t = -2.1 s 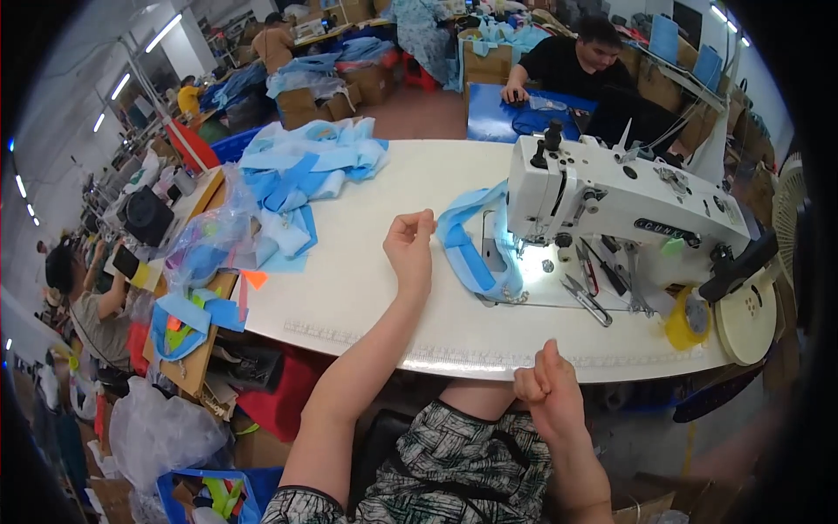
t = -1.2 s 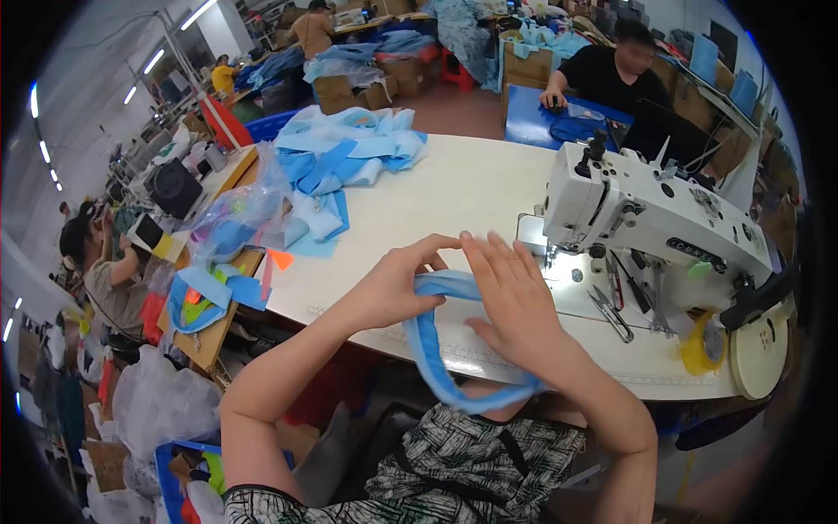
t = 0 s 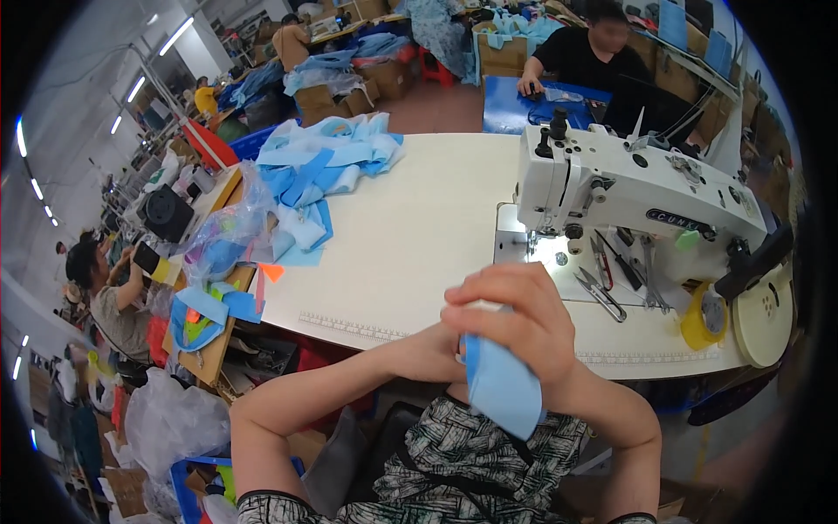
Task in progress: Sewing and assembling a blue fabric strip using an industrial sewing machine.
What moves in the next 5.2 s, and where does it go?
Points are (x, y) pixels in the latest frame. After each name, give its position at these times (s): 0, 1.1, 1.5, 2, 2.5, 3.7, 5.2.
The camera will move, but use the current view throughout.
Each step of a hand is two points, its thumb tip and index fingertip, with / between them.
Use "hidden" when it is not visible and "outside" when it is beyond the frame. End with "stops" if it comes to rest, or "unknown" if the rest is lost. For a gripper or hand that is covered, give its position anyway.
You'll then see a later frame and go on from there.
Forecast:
light blue fabric loop: (501, 383) (503, 321) (483, 287) (448, 315) (390, 332) (463, 328) (505, 316)
left hand: (494, 379)/(512, 337) (477, 277)/(485, 286) (438, 249)/(454, 236) (392, 306)/(394, 302) (303, 288)/(323, 281) (473, 252)/(475, 250) (513, 284)/(522, 277)
right hand: (460, 352)/(453, 309) (499, 319)/(493, 296) (507, 378)/(516, 351) (460, 398)/(477, 320) (445, 427)/(448, 403) (465, 413)/(467, 412) (529, 327)/(536, 280)

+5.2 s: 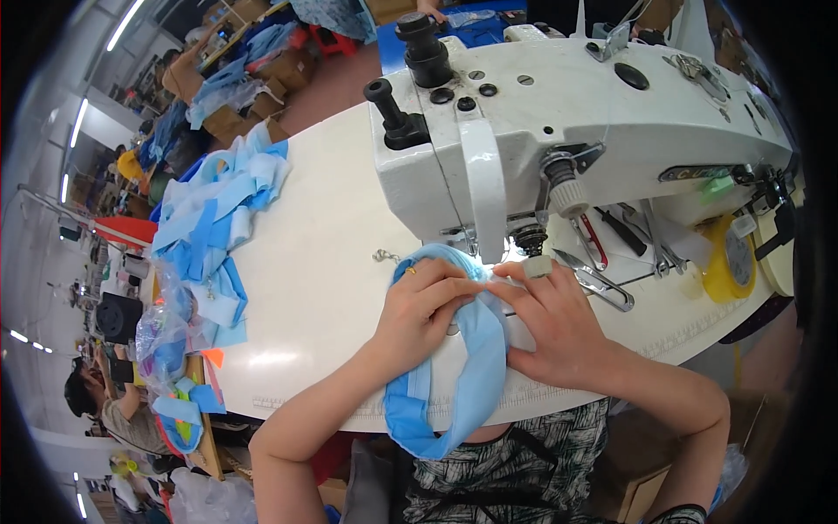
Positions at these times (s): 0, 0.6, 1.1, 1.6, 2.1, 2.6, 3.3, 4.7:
light blue fabric loop: (465, 354) (466, 350) (453, 332) (455, 334) (456, 333) (459, 338) (458, 326) (454, 317)
left hand: (467, 300)/(475, 288) (472, 302)/(480, 282) (453, 285)/(477, 269) (468, 283)/(479, 266) (474, 291)/(474, 282) (474, 297)/(483, 280) (476, 296)/(486, 276) (478, 306)/(488, 287)
right hand: (504, 346)/(496, 288) (511, 351)/(496, 298) (502, 348)/(498, 287) (501, 345)/(497, 285) (508, 352)/(504, 307) (503, 362)/(495, 321) (513, 354)/(495, 328) (508, 360)/(490, 341)

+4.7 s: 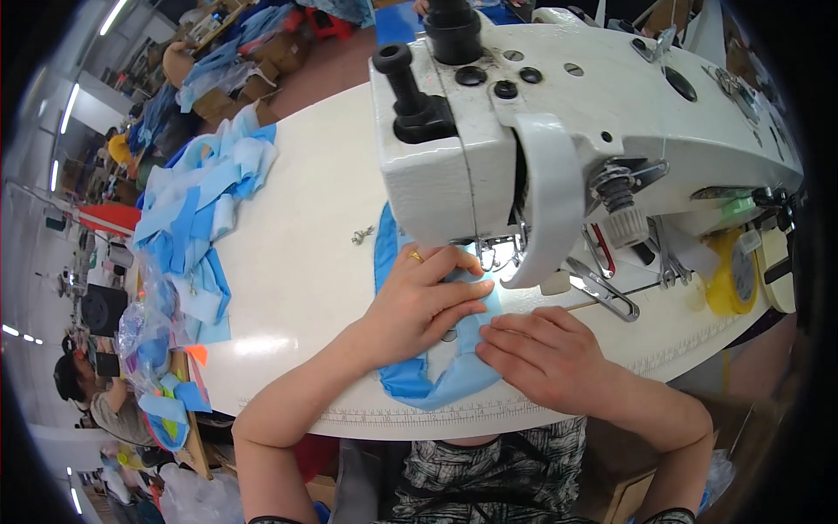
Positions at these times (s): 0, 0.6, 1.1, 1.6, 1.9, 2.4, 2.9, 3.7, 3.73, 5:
light blue fabric loop: (452, 321) (444, 287) (460, 377) (469, 356) (470, 354) (473, 354) (473, 350) (468, 334) (468, 332) (459, 304)
left hand: (478, 309)/(489, 290) (463, 302)/(460, 283) (470, 430)/(500, 444) (476, 322)/(515, 304) (469, 317)/(478, 314) (459, 313)/(465, 303) (480, 327)/(491, 300) (482, 317)/(491, 294) (481, 315)/(490, 293) (454, 289)/(474, 273)
right hand: (507, 367)/(489, 348) (502, 351)/(485, 322) (485, 409)/(465, 377) (491, 434)/(477, 423) (509, 367)/(514, 316) (509, 345)/(495, 316) (514, 363)/(501, 344) (522, 355)/(507, 334) (521, 355)/(507, 334) (507, 369)/(501, 342)

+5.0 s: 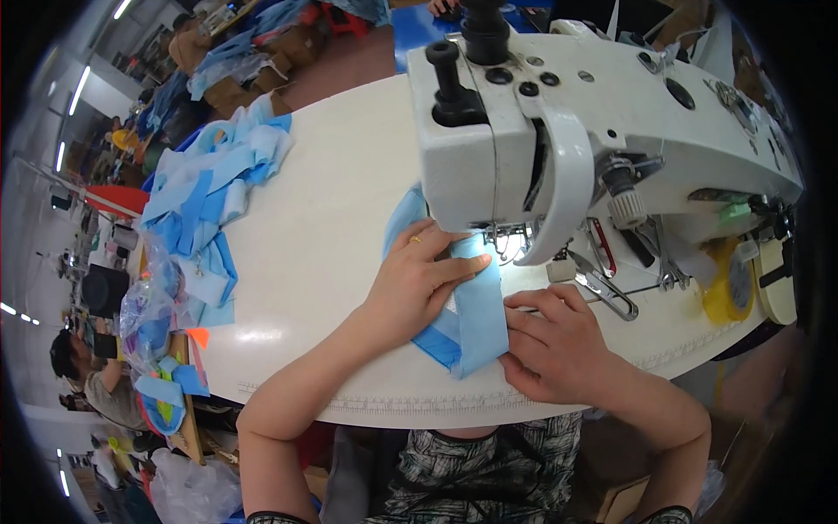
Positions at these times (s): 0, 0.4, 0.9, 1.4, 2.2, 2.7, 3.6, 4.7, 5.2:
light blue fabric loop: (465, 295) (460, 294) (469, 330) (466, 343) (460, 329) (459, 303) (448, 268) (423, 206) (428, 220)
left hand: (460, 280)/(480, 265) (461, 385)/(444, 357) (473, 382)/(452, 394) (477, 321)/(488, 298) (477, 328)/(488, 299) (476, 290)/(481, 270) (472, 276)/(480, 258) (461, 236)/(460, 224) (375, 178)/(362, 173)
right hand: (510, 360)/(504, 333) (505, 349)/(509, 325) (493, 416)/(497, 373) (515, 370)/(499, 350) (512, 371)/(495, 356) (509, 357)/(495, 333) (512, 340)/(505, 312) (519, 334)/(517, 307) (521, 329)/(519, 306)

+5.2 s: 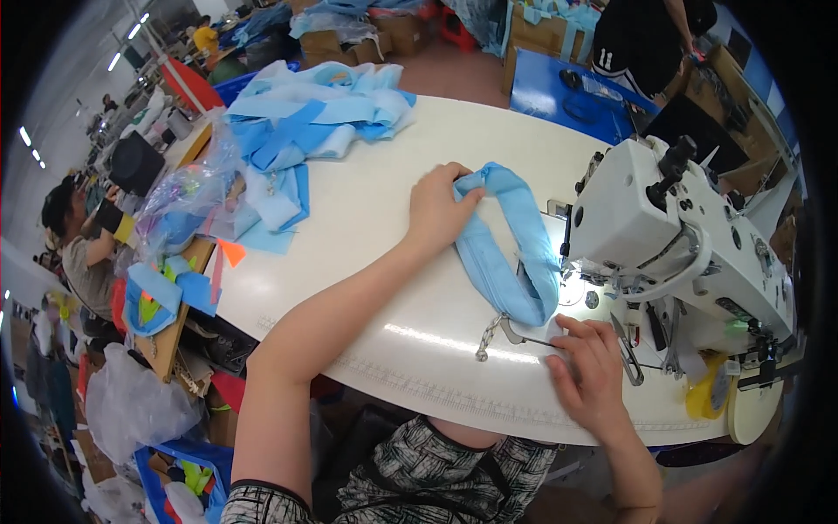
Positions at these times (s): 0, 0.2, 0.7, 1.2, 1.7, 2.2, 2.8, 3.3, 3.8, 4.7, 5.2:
light blue fabric loop: (508, 246) (516, 267) (486, 369) (474, 463) (442, 453) (487, 476) (493, 485) (491, 434) (481, 343) (501, 323) (513, 316)
silver thread snips: (627, 351) (627, 351) (627, 351) (627, 351) (628, 321) (558, 421) (535, 456) (623, 416) (569, 399) (518, 430) (521, 424)
left hand: (482, 191)/(470, 181) (488, 204)/(480, 214) (418, 276)/(439, 300) (461, 448)/(486, 421) (459, 418)/(471, 416) (469, 430)/(487, 453) (480, 437)/(495, 452) (465, 411)/(452, 399) (454, 259)/(434, 245) (512, 288)/(525, 269) (528, 283)/(538, 271)
right hand: (553, 363)/(560, 344) (567, 348)/(589, 299) (612, 387)/(589, 388) (593, 445)/(551, 405) (623, 342)/(630, 332) (543, 430)/(559, 402) (505, 467)/(538, 437) (588, 424)/(584, 431) (539, 400)/(533, 415) (527, 404)/(514, 383) (534, 407)/(531, 386)

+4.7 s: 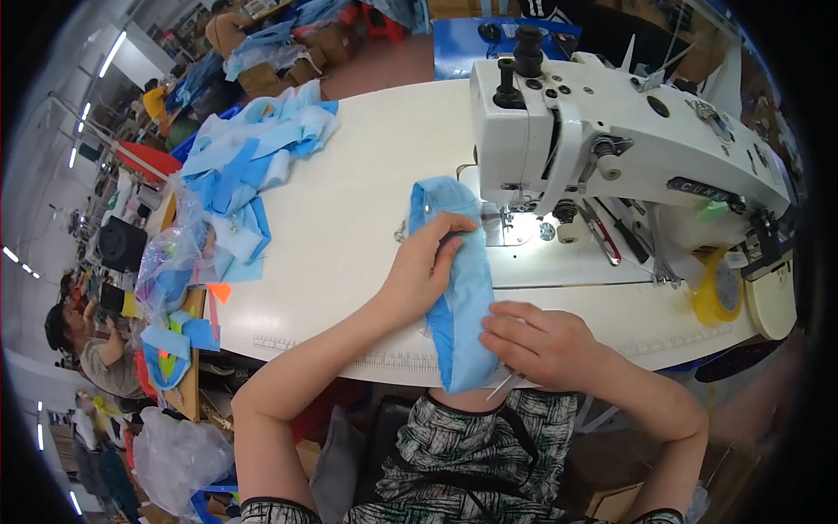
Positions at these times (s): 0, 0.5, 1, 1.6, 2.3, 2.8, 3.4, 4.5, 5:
light blue fabric loop: (458, 282) (470, 271) (482, 263) (478, 265) (467, 246) (464, 235) (463, 228) (353, 229) (319, 249)
silver thread snips: (505, 383) (508, 372) (514, 356) (504, 358) (505, 352) (510, 330) (512, 318) (544, 279) (550, 276)
left hand: (461, 246)/(468, 223) (477, 236)/(483, 221) (488, 228)/(490, 203) (492, 267)/(494, 245) (497, 301)/(503, 285) (496, 294)/(506, 277) (495, 282)/(500, 266) (321, 276)/(318, 261) (254, 267)/(264, 251)
right hand: (511, 355)/(487, 337) (519, 356)/(508, 335) (529, 353)/(515, 317) (522, 349)/(506, 323) (521, 342)/(513, 322) (525, 322)/(517, 295) (528, 314)/(516, 282) (548, 283)/(537, 260) (554, 282)/(543, 259)

